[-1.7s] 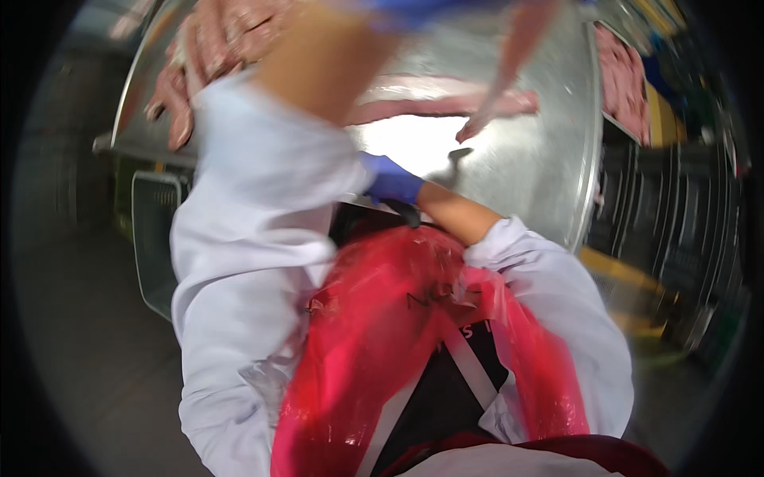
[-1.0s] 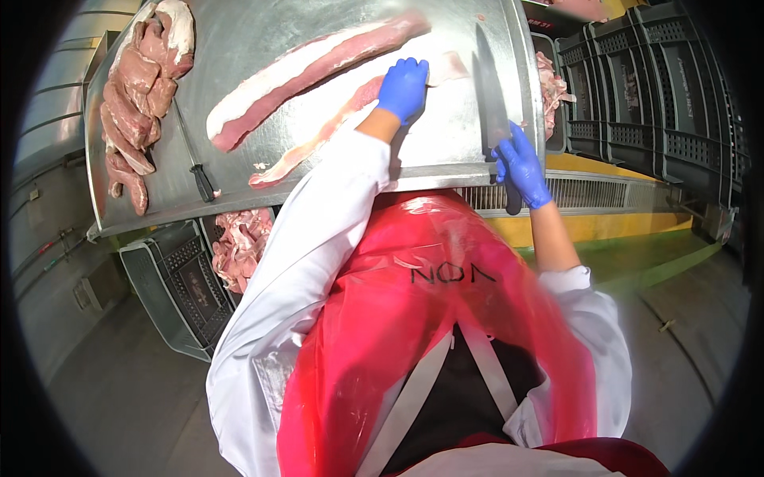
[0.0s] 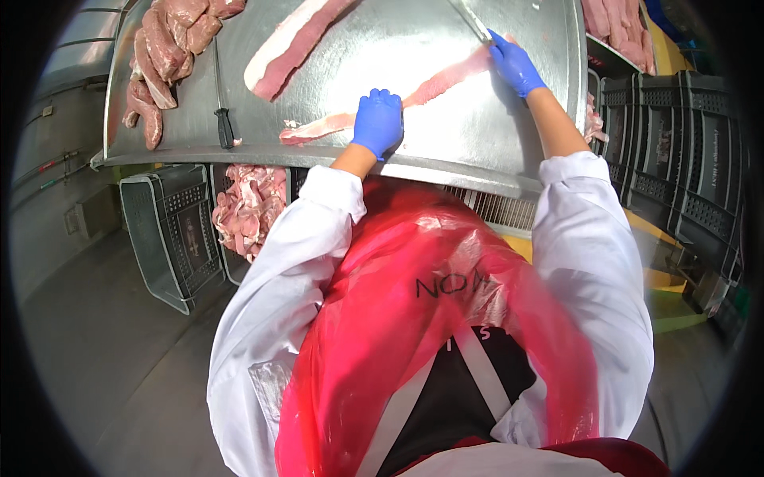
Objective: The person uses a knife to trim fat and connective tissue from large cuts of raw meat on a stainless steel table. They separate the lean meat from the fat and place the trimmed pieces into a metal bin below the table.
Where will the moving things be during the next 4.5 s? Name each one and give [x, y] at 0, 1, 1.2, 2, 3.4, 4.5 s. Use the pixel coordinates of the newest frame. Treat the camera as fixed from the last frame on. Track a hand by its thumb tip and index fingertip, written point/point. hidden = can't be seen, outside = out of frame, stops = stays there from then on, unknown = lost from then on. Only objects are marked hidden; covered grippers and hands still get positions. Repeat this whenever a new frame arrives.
large black-handled knife: [475, 24] [463, 103] [453, 100] [454, 81] [457, 33] [487, 112]
long strip of fat and meat: [394, 110] [385, 91] [404, 110] [382, 149] [372, 118] [364, 85]
flat piece of lean meat: hidden [459, 67] [456, 64] [440, 50] stops
left hand: [394, 112]/[392, 107] [359, 107]/[355, 105] [388, 132]/[386, 129] [393, 153]/[394, 146] [354, 136]/[352, 131] [446, 81]/[447, 76]
right hand: [491, 49]/[488, 32] [487, 139]/[482, 110] [473, 124]/[472, 97] [472, 107]/[476, 82] [468, 55]/[472, 33] [496, 127]/[501, 108]

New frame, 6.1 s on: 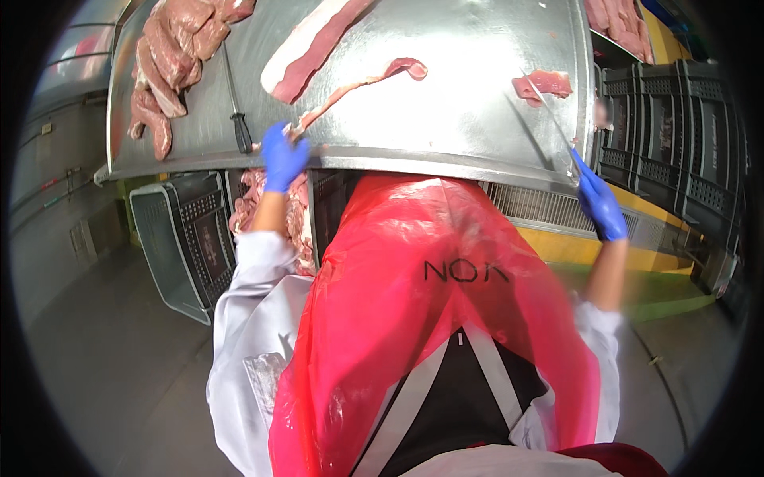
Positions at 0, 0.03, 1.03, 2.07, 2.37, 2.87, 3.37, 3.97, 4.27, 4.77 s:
large black-handled knife: [559, 129] [549, 127] [371, 79] [425, 118] [380, 71] [482, 104] [582, 179] [603, 207] [609, 143] [618, 207]
long strip of fat and meat: [349, 87] [348, 87] [391, 114] [377, 110] [382, 115] [321, 51] [656, 73] hidden hidden hidden
small curled meat scrap: hidden hidden hidden [435, 81] [435, 81] [435, 81] [435, 81] [433, 92] [398, 96] hidden
left hand: [300, 138]/[284, 123] [316, 131]/[299, 114] [391, 133]/[384, 135] [391, 101]/[388, 99] [404, 115]/[404, 112] [314, 22]/[326, 5] unknown
right hand: [578, 175]/[570, 156] [563, 162]/[555, 143] [399, 100]/[394, 78] [446, 138]/[443, 119] [407, 93]/[408, 78] [495, 120]/[482, 112] [588, 202]/[574, 211] [603, 235]/[589, 236] [616, 175]/[601, 181] [616, 236]/[594, 240]

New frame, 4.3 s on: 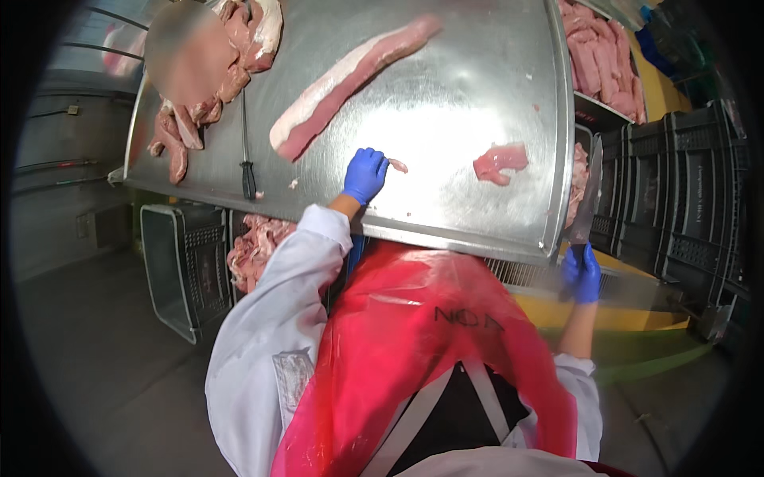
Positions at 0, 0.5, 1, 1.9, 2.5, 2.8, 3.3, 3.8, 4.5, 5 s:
large black-handled knife: [585, 212] [589, 275] [581, 246] [510, 155] [531, 256] [525, 179] [453, 84] [438, 103] [403, 92] [381, 79]
long pork loin: [346, 76] [346, 76] [346, 76] [338, 81] [420, 56] [359, 71] [355, 73] [394, 82] [365, 85] [365, 85]
flat piece of lean meat: [500, 162] [520, 152] [442, 133] hidden hidden hidden hidden hidden hidden hidden
long strip of fat and sinew: hidden hidden hidden hidden hidden hidden hidden hidden [416, 45] [390, 33]
left hand: [386, 162]/[382, 161] [525, 186]/[530, 146] [442, 139]/[445, 136] [288, 136]/[267, 122] [435, 34]/[432, 34] [448, 65]/[445, 63] [441, 63]/[438, 62] [437, 52]/[432, 51] [437, 27]/[433, 29] [429, 8]/[423, 12]
right hand: [590, 244]/[575, 250] [584, 304]/[563, 308] [574, 281]/[562, 278] [506, 186]/[507, 178] [516, 280]/[518, 277] [519, 192]/[521, 190] [455, 91]/[468, 75] [436, 107]/[448, 88] [404, 94]/[418, 72] [380, 84]/[395, 63]

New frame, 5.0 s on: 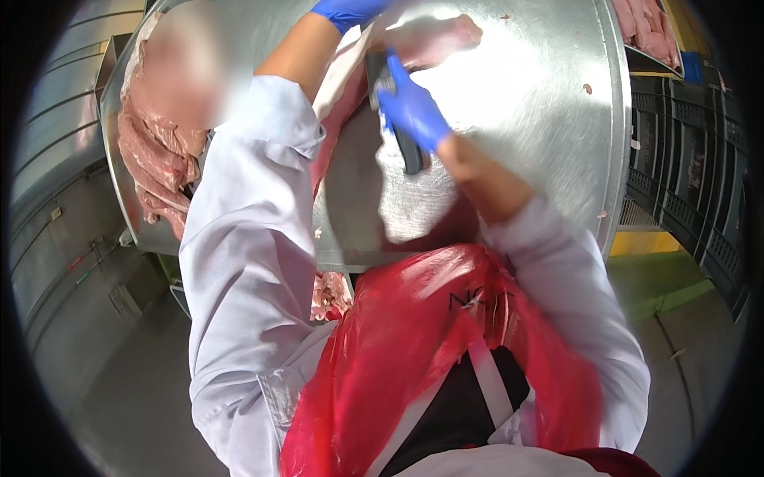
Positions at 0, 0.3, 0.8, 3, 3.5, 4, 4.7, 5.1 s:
large black-handled knife: [383, 81] [368, 81] [348, 98] [300, 107] [303, 131] [350, 211] [289, 133] [341, 226]
long strip of fat and sinew: [380, 21] [365, 25] [326, 52] hidden hidden [181, 177] [249, 195] [246, 195]
right hand: [384, 92]/[394, 51] [377, 107]/[382, 66] [362, 127]/[358, 82] [312, 123]/[298, 87] [331, 153]/[317, 119] [374, 231]/[356, 201] [297, 148]/[286, 109] [362, 238]/[346, 203]

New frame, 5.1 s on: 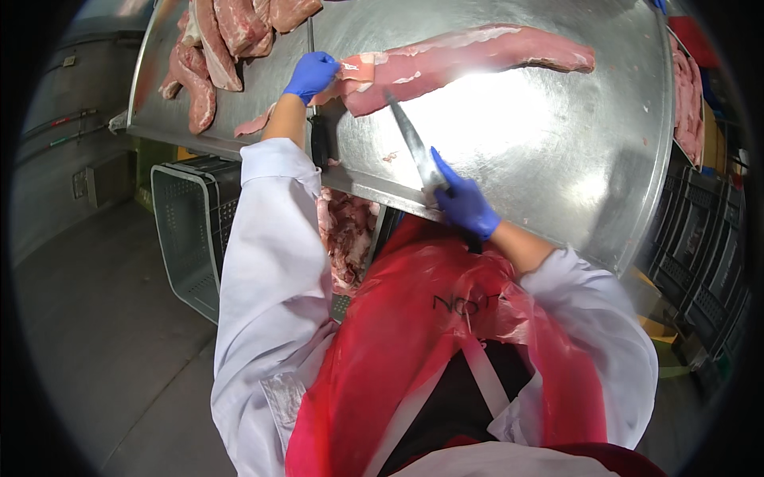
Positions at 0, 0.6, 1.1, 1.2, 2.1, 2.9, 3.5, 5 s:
large black-handled knife: [423, 161] [407, 55] [406, 102] [409, 118] [376, 81] [401, 196] [605, 204] [565, 140]
long strip of fat and sinew: [310, 95] [305, 106] [306, 108] [305, 105] [299, 108] [275, 88] [528, 114] [496, 209]
left hand: [337, 65]/[333, 66] [378, 75]/[368, 70] [364, 74]/[362, 75] [364, 76]/[362, 78] [353, 97]/[346, 80] [267, 87]/[263, 77] [547, 116]/[551, 88] [538, 242]/[532, 239]
right hand: [440, 181]/[440, 140] [407, 68]/[418, 36] [414, 118]/[416, 82] [418, 127]/[417, 91] [379, 92]/[381, 61] [423, 211]/[407, 175] [597, 227]/[609, 201] [571, 169]/[574, 143]

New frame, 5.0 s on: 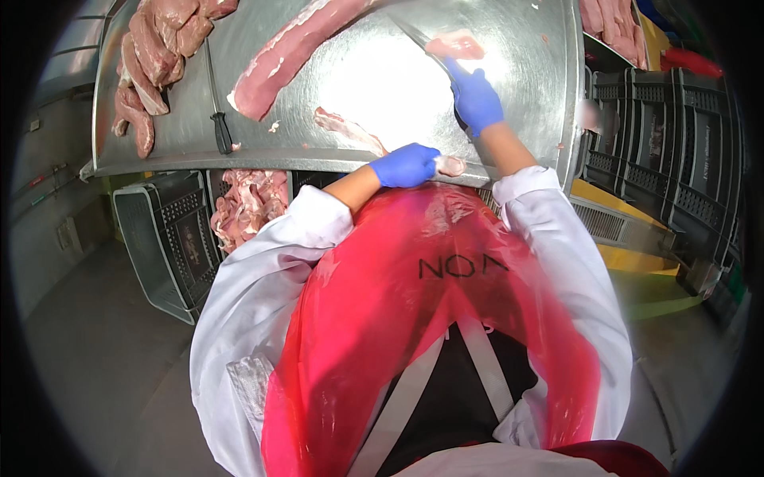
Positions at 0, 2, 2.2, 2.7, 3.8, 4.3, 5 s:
large black-handled knife: [438, 60] [411, 94] [455, 102] [562, 163] [500, 91] outside [528, 6]
long pork loin: [304, 33] [304, 33] [304, 33] [304, 33] [304, 33] [309, 26] [415, 72]
long strip of fat and sinew: [380, 147] [339, 129] [359, 89] hidden hidden hidden hidden
small oval slice of meat: [456, 47] [456, 47] [456, 47] [590, 62] hidden hidden hidden
thin sliver of meat: hidden [393, 61] [393, 61] hidden [253, 151] hidden hidden
left hand: [437, 167]/[434, 167] [372, 114]/[368, 120] [373, 98]/[369, 104] [614, 66]/[607, 51] [257, 153]/[253, 152] [257, 99]/[238, 84] [386, 103]/[371, 88]
right hand: [457, 86]/[449, 59] [442, 116]/[430, 90] [477, 139]/[469, 110] [553, 204]/[561, 182] [507, 118]/[504, 103] outside [509, 23]/[507, 20]

